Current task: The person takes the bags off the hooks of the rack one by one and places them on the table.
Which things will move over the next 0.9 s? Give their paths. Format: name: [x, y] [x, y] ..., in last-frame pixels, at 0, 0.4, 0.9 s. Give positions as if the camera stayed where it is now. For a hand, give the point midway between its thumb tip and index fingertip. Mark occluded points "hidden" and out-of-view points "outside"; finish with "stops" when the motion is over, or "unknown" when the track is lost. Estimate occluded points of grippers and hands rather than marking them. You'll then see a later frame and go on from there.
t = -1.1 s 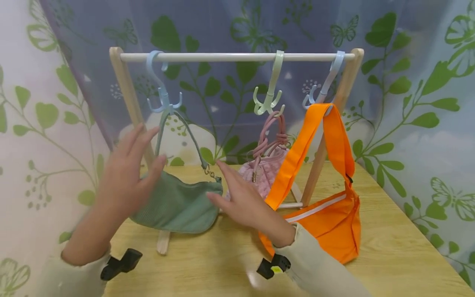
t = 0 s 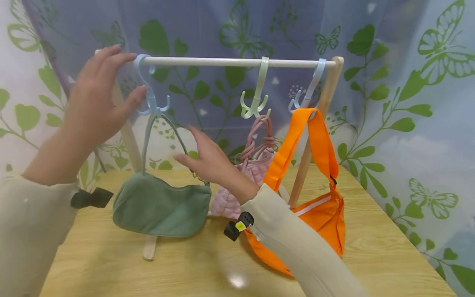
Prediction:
left hand: [144, 77] [150, 64] [154, 70]
right hand: [185, 139] [182, 131] [179, 128]

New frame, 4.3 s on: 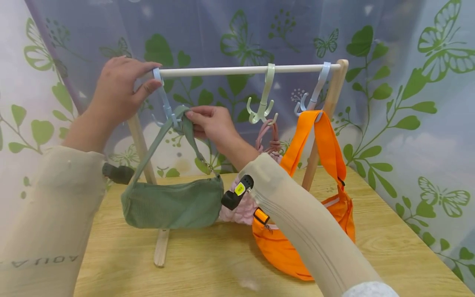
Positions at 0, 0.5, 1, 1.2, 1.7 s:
right hand: [190, 115] [188, 104] [189, 102] [190, 100] [196, 97]

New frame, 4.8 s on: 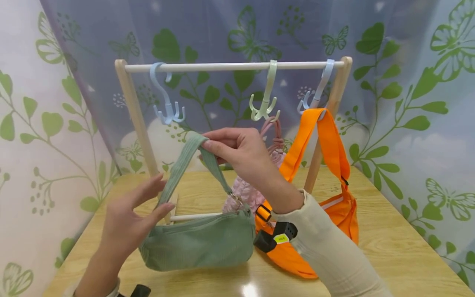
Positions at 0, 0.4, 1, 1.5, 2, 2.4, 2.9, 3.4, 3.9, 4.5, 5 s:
green shoulder bag: [199, 243] [202, 242] [191, 245] [186, 251] [174, 253] [164, 255] [155, 257] [153, 256] [160, 263] [163, 272] [164, 275]
left hand: [173, 190] [172, 195] [167, 185] [162, 182] [155, 183] [141, 184] [125, 187] [127, 191] [130, 195] [142, 209] [149, 222]
right hand: [205, 143] [207, 145] [209, 160] [201, 179] [193, 200] [202, 203] [203, 203] [201, 201] [201, 201] [204, 202] [204, 213]

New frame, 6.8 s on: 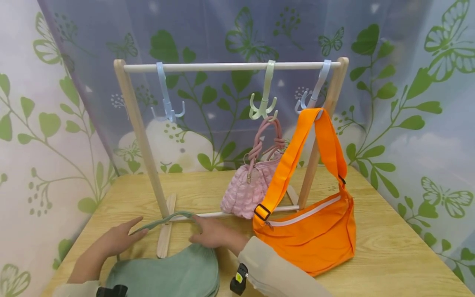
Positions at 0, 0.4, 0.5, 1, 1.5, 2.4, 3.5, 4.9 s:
left hand: [151, 220] [155, 217] [157, 218] [171, 220] [193, 218] [208, 200] [221, 174] [241, 137]
right hand: [193, 223] [193, 229] [194, 232] [196, 232] [209, 217] [239, 191] [261, 161] [273, 140]

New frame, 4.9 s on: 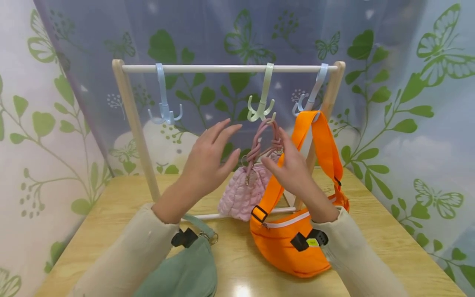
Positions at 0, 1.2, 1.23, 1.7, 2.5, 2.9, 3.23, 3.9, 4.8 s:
left hand: [240, 138] [257, 89] [258, 88] [270, 75] stops
right hand: [270, 142] [270, 125] [270, 125] [271, 125] [266, 137] [265, 144] [266, 146] [270, 140] [271, 130]

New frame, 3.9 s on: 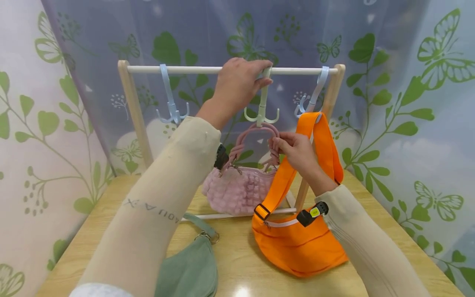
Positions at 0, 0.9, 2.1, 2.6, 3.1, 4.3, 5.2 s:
pink quilted handbag: [242, 191] [251, 195] [251, 192] [251, 193] [252, 197] [243, 221] [243, 233]
right hand: [271, 141] [272, 132] [275, 118] [277, 118] [280, 120] [274, 134] [275, 148]

